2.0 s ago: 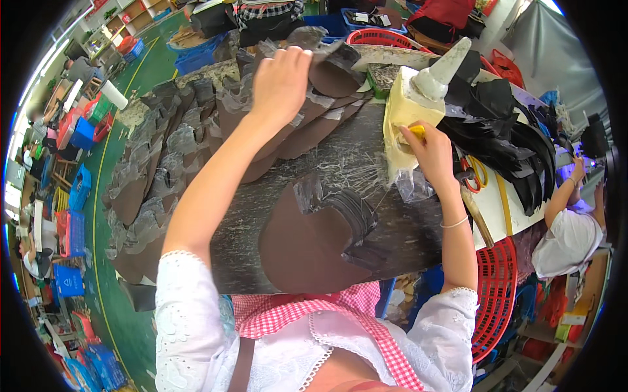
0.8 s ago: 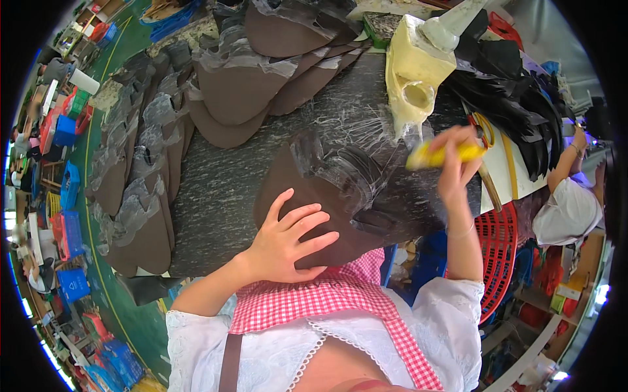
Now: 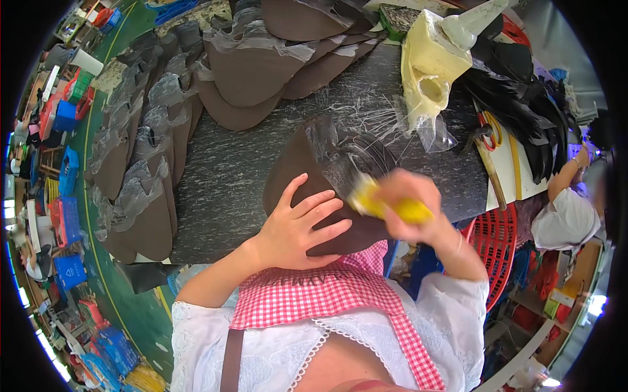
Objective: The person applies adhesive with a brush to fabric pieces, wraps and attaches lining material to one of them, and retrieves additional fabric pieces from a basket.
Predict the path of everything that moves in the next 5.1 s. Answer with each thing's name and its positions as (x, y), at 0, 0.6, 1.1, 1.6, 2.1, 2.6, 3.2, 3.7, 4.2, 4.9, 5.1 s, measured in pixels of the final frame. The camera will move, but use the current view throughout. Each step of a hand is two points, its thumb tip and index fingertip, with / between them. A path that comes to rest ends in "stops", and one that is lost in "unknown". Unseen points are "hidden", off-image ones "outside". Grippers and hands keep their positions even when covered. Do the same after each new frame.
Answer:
yellow glue brush: (391, 204) (392, 136) (362, 116) (331, 136) (390, 133) (436, 79) (397, 132) (429, 173) (429, 238) (334, 117) (452, 94)
brown fabric piece: (322, 188) (322, 188) (322, 188) (322, 188) (293, 162) (277, 18) (271, 31) stops
brown fabric piece: hidden hidden hidden hidden (327, 185) (327, 185) (327, 185) (327, 185) (327, 185) (327, 185) (303, 167)
left hand: (334, 255)/(352, 225) (337, 255)/(353, 226) (339, 255)/(352, 224) (342, 246)/(355, 218) (270, 162)/(276, 147) (296, 48)/(281, 12) (338, 247)/(354, 206) (336, 246)/(349, 209) (339, 248)/(344, 217) (335, 238)/(347, 208) (307, 195)/(304, 169)
right hand: (381, 208)/(387, 199) (383, 121)/(381, 122) (346, 118)/(346, 119) (331, 135)/(335, 124) (403, 126)/(396, 119) (431, 76)/(439, 78) (395, 131)/(392, 128) (416, 179)/(419, 172) (413, 240)/(421, 235) (331, 112)/(333, 106) (437, 90)/(440, 89)

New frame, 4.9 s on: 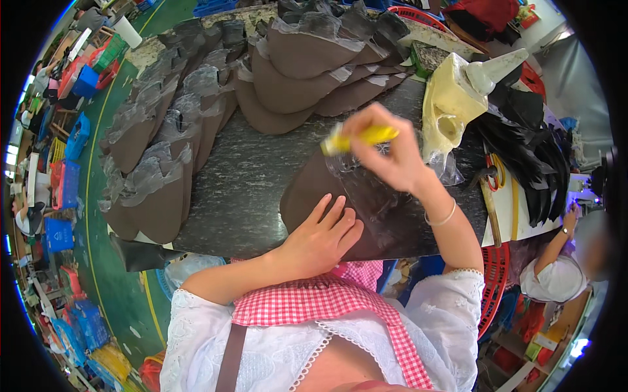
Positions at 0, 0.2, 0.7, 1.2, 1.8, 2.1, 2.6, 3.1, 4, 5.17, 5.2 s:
yellow glue brush: (360, 138) (465, 132) (471, 146) (422, 184) (412, 215) (393, 159) (407, 260) (411, 217) (468, 133) (477, 146) (474, 154)
brown fabric piece: (341, 201) (321, 179) (264, 108) (297, 71) (297, 71) (297, 71) (297, 71) (297, 71) (297, 71) hidden hidden
brown fabric piece: hidden (342, 202) (342, 202) (342, 202) (342, 202) (342, 202) (342, 202) (342, 202) (324, 168) (289, 93) (289, 93)
left hand: (339, 251)/(356, 224) (324, 205)/(323, 181) (258, 128)/(254, 109) (336, 263)/(362, 235) (335, 263)/(363, 236) unknown
right hand: (358, 133)/(360, 127) (453, 127)/(455, 127) (457, 132)/(458, 136) (435, 164)/(431, 168) (423, 210)/(423, 208) (414, 155)/(413, 156) (397, 263)/(406, 254) (415, 224)/(421, 221) (464, 131)/(464, 131) (490, 133)/(484, 137) (486, 138)/(478, 143)

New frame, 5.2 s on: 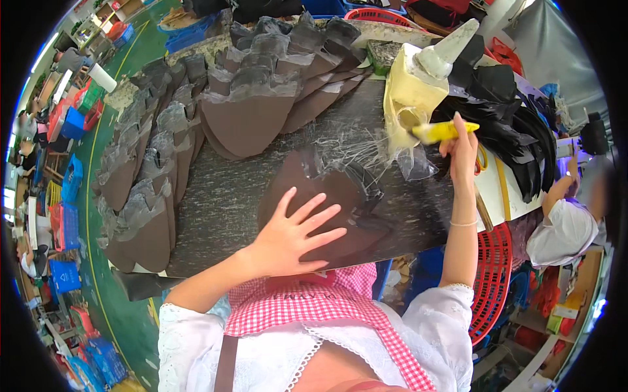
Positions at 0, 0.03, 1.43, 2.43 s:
yellow glue brush: (442, 130) (439, 140) (408, 260) (407, 119)
left hand: (323, 265)/(347, 234) (320, 264)/(343, 234) (317, 264)/(331, 234) (322, 260)/(335, 230)
right hand: (452, 114)/(447, 120) (448, 121)/(441, 127) (395, 264)/(407, 258) (400, 113)/(397, 109)

